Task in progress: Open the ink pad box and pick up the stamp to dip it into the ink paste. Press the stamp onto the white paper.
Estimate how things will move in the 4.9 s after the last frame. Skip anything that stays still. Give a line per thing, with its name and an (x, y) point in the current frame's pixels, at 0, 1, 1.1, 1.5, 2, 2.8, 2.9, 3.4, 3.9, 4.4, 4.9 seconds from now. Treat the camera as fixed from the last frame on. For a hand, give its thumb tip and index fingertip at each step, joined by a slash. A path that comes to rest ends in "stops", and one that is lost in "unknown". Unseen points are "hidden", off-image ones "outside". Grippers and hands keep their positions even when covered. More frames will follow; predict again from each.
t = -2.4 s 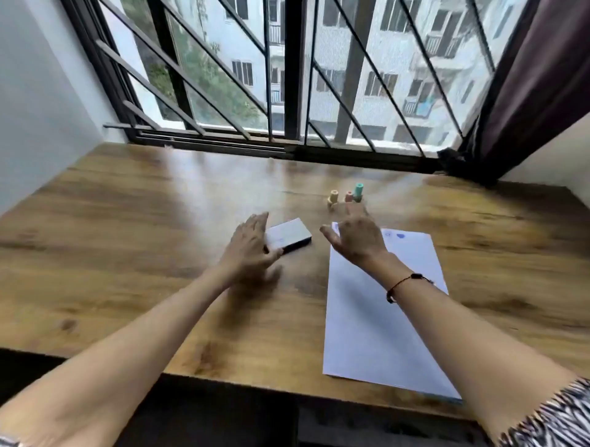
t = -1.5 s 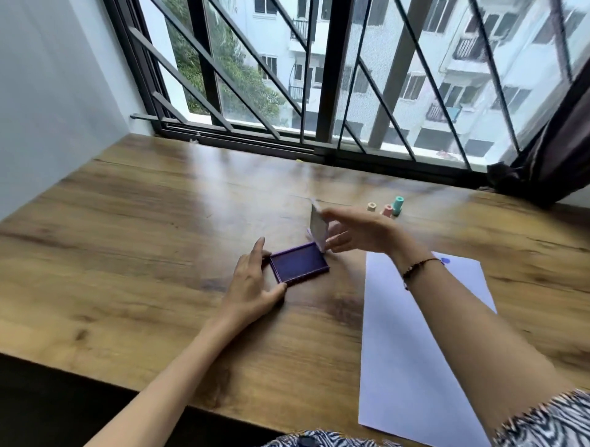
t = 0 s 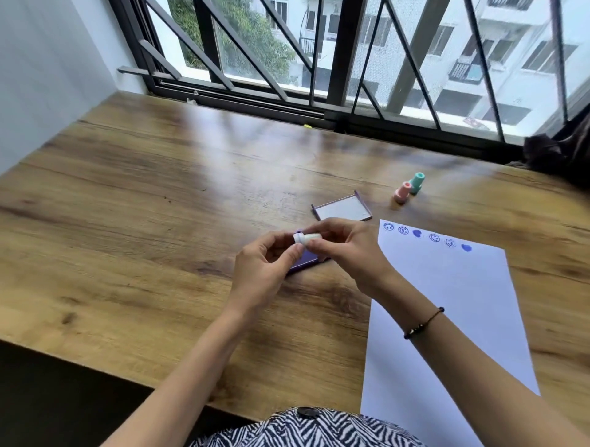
cream stamp: (310, 239) hidden hidden hidden (464, 268) (436, 274) (435, 274) (432, 277) (449, 287) (473, 299) (443, 304)
cream stamp cap: (298, 238) (273, 243) (272, 243) (258, 245) (413, 254) (413, 280) (413, 280) (413, 280) (408, 281) (416, 282) (418, 289)
white paper sheet: (447, 323) (447, 323) (447, 323) (447, 323) (447, 323) (421, 386) (422, 387) (424, 388) (424, 391) (422, 384) (422, 384)
left hand: (304, 246)/(304, 235) (276, 246)/(277, 242) (276, 245)/(277, 241) (262, 245)/(263, 244) (418, 258)/(414, 250) (415, 286)/(409, 274) (415, 286)/(409, 274) (415, 283)/(408, 274) (412, 285)/(403, 274) (416, 289)/(414, 278) (413, 293)/(411, 288)
right hand: (303, 242)/(301, 235) (307, 243)/(299, 241) (307, 242)/(300, 241) (292, 247)/(285, 244) (461, 264)/(463, 259) (438, 269)/(434, 264) (438, 270)/(433, 264) (442, 270)/(431, 265) (435, 271)/(424, 268) (452, 284)/(461, 281) (424, 290)/(432, 290)

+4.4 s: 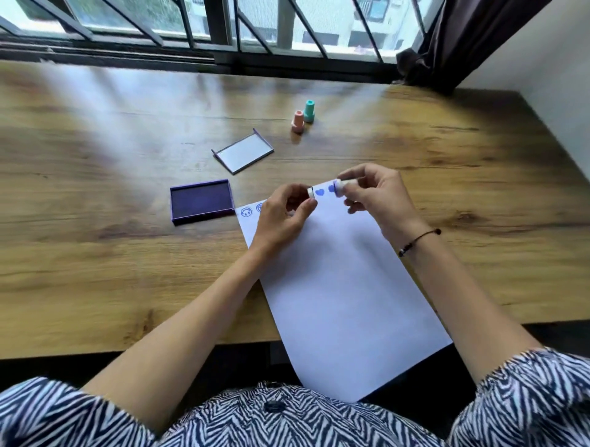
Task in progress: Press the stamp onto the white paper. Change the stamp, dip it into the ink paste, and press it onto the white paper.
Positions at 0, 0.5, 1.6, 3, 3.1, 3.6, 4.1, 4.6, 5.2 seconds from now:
cream stamp: (344, 187) (322, 197) hidden (352, 157) stops
pink stamp: (298, 122) (298, 122) hidden hidden hidden hidden (293, 202) (345, 186) (342, 190)
pink stamp cap: hidden hidden hidden (174, 215) (174, 212) (182, 211) (241, 205) (291, 207) (297, 207)
left hand: (312, 198)/(310, 189) (310, 203)/(310, 200) (300, 180)/(304, 174) (182, 217)/(181, 209) (181, 216)/(179, 208) (188, 216)/(187, 208) (244, 206)/(245, 201) (296, 208)/(298, 203) (299, 208)/(302, 201)
right hand: (337, 184)/(341, 180) (316, 196)/(318, 193) (309, 115)/(305, 113) (191, 190)/(187, 192) (191, 189)/(186, 192) (190, 193)/(188, 194) (291, 196)/(291, 194) (343, 183)/(340, 182) (348, 183)/(341, 183)

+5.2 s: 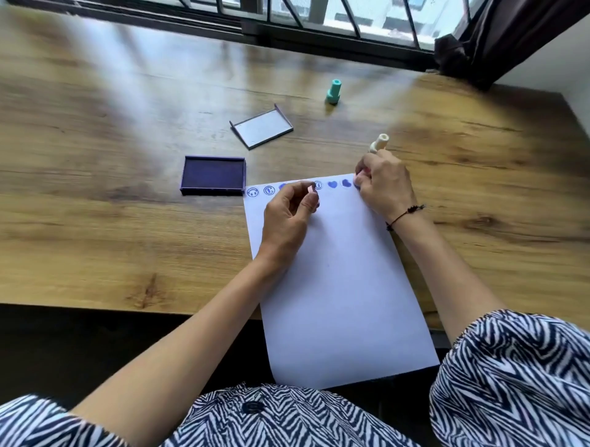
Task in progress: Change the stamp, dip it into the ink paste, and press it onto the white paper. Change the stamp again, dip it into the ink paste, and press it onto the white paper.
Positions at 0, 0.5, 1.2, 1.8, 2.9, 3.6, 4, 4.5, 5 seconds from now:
pink stamp: (360, 178) (370, 173) (385, 167) (365, 193) (393, 173) stops
teal stamp: (334, 91) (334, 91) (334, 91) (334, 91) (334, 91) (272, 150) (239, 181) (226, 168) (213, 155)
pink stamp cap: (312, 190) (307, 189) (311, 193) (340, 195) hidden hidden hidden hidden hidden
teal stamp cap: hidden hidden hidden hidden hidden (260, 152) (214, 202) (212, 203) (236, 218)
left hand: (314, 191)/(318, 185) (310, 190)/(314, 184) (313, 194)/(317, 188) (338, 190)/(347, 187) (319, 167)/(329, 166) (259, 153)/(253, 145) (217, 197)/(220, 202) (217, 204)/(215, 201) (239, 223)/(233, 211)
right hand: (367, 171)/(360, 172) (364, 172)/(353, 174) (379, 166)/(375, 162) (358, 189)/(362, 184) (374, 108)/(385, 104) (268, 154)/(263, 143) (234, 186)/(230, 180) (208, 161)/(200, 163) (207, 164)/(200, 156)

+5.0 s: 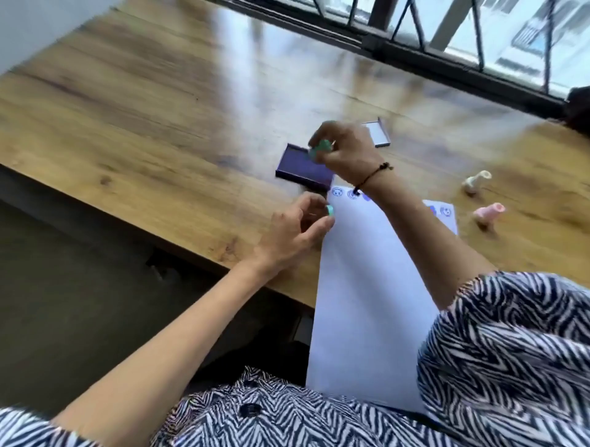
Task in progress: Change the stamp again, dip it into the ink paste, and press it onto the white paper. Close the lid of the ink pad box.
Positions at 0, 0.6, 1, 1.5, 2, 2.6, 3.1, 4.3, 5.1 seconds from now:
white ink pad lid: (374, 134) (374, 134) (374, 134) (374, 134) (374, 134) (374, 134) (374, 134) (374, 134) (394, 138)
teal stamp: (321, 149) (351, 200) (342, 202) (346, 202) (371, 187) (370, 219) (382, 224) (500, 249) (499, 254)
teal stamp cap: (329, 211) (340, 225) (338, 227) (340, 226) (338, 224) (348, 214) (340, 224) hidden hidden
left hand: (331, 216)/(328, 204) (342, 229)/(335, 217) (341, 229)/(336, 217) (344, 227)/(338, 214) (342, 228)/(335, 219) (348, 223)/(348, 208) (341, 233)/(344, 219) (386, 184)/(391, 184) (369, 141)/(365, 141)
right hand: (317, 155)/(312, 147) (352, 196)/(355, 190) (347, 196)/(349, 190) (347, 201)/(343, 193) (360, 189)/(364, 185) (365, 217)/(368, 211) (376, 221)/(378, 218) (499, 245)/(508, 245) (437, 186)/(433, 203)

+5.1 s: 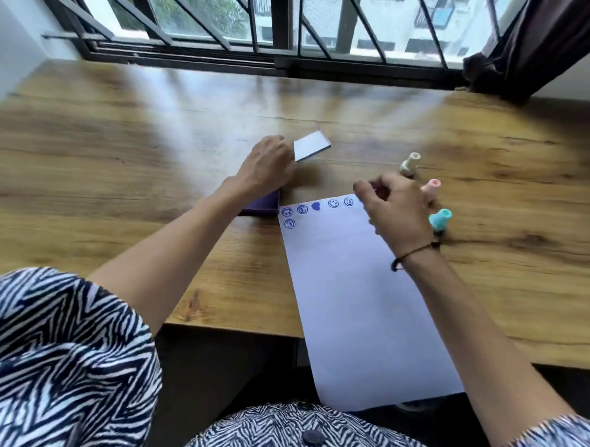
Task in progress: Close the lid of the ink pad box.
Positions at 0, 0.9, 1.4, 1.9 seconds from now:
purple ink pad box: (264, 204) (237, 201) (220, 220) (214, 222)
white ink pad lid: (309, 146) (262, 176) (233, 196) (229, 198)
left hand: (287, 156)/(284, 157) (237, 213)/(211, 160) (233, 216)/(191, 168) (227, 220)/(182, 171)
right hand: (358, 181)/(360, 197) (250, 189)/(279, 171) (226, 210)/(250, 179) (222, 214)/(244, 184)

